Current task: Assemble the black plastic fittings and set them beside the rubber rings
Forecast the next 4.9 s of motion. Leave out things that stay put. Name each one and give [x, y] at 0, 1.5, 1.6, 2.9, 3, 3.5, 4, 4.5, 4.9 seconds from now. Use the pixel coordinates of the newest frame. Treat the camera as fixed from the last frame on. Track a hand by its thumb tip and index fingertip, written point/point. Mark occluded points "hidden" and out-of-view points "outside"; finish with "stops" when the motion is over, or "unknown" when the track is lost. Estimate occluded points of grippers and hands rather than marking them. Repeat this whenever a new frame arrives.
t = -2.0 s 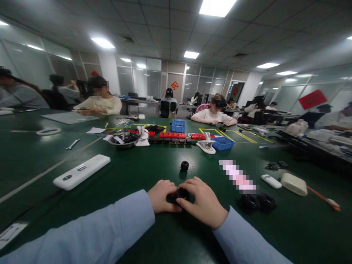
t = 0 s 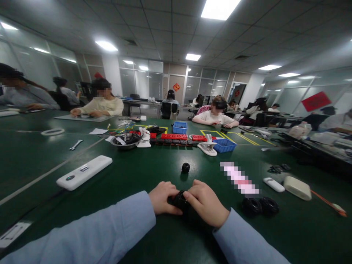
right hand: [183, 191]/[191, 207] [178, 202]/[179, 194] [178, 202]/[179, 195] [183, 202]/[173, 198] [182, 203]/[172, 200] [180, 206]/[181, 218] [183, 195]/[191, 210] [183, 190]/[184, 191] [180, 199]/[180, 194]

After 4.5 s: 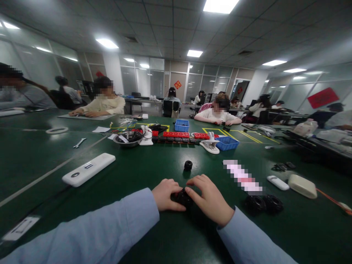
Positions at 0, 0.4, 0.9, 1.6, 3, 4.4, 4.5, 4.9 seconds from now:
right hand: [187, 188]/[187, 188] [184, 196]/[183, 191] [183, 201]/[184, 190] [183, 199]/[181, 194] [188, 183]/[192, 194] [185, 200]/[182, 193] [186, 201]/[182, 193] [184, 207]/[175, 201]

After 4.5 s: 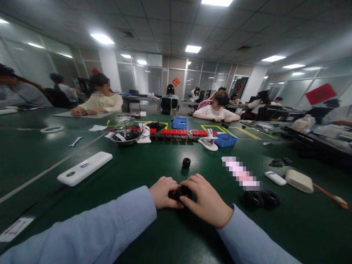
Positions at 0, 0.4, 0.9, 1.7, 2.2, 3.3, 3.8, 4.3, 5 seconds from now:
right hand: [183, 198]/[180, 191] [181, 204]/[172, 199] [179, 207]/[184, 216] [183, 184]/[193, 195] [180, 193]/[181, 185] [181, 196]/[182, 189] [180, 198]/[176, 195] [176, 203]/[178, 208] [183, 185]/[193, 197]

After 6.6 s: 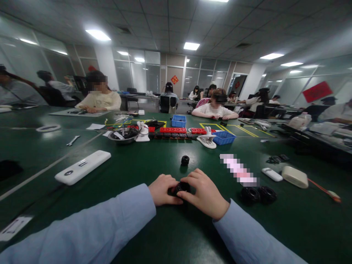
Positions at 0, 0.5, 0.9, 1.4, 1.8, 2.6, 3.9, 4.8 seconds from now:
right hand: [178, 193]/[180, 185] [176, 197]/[175, 188] [174, 203]/[170, 194] [175, 203]/[181, 211] [180, 184]/[189, 195] [178, 188]/[184, 182] [179, 194]/[178, 188] [180, 193]/[176, 188]

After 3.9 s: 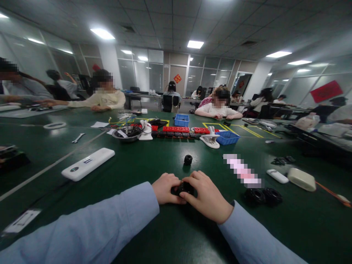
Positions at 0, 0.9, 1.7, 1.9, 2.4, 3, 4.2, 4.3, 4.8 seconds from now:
right hand: [183, 193]/[182, 187] [184, 193]/[180, 187] [182, 200]/[175, 201] [180, 198]/[185, 209] [184, 183]/[193, 196] [184, 184]/[184, 178] [184, 192]/[181, 185] stops

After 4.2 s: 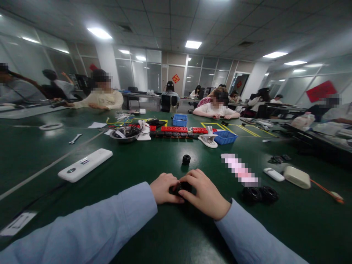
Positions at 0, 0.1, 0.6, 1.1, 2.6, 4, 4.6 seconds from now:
right hand: [181, 191]/[179, 185] [181, 191]/[179, 185] [181, 191]/[179, 185] [179, 194]/[171, 191] [184, 182]/[183, 177] [182, 192]/[182, 185] [175, 199]/[173, 196]

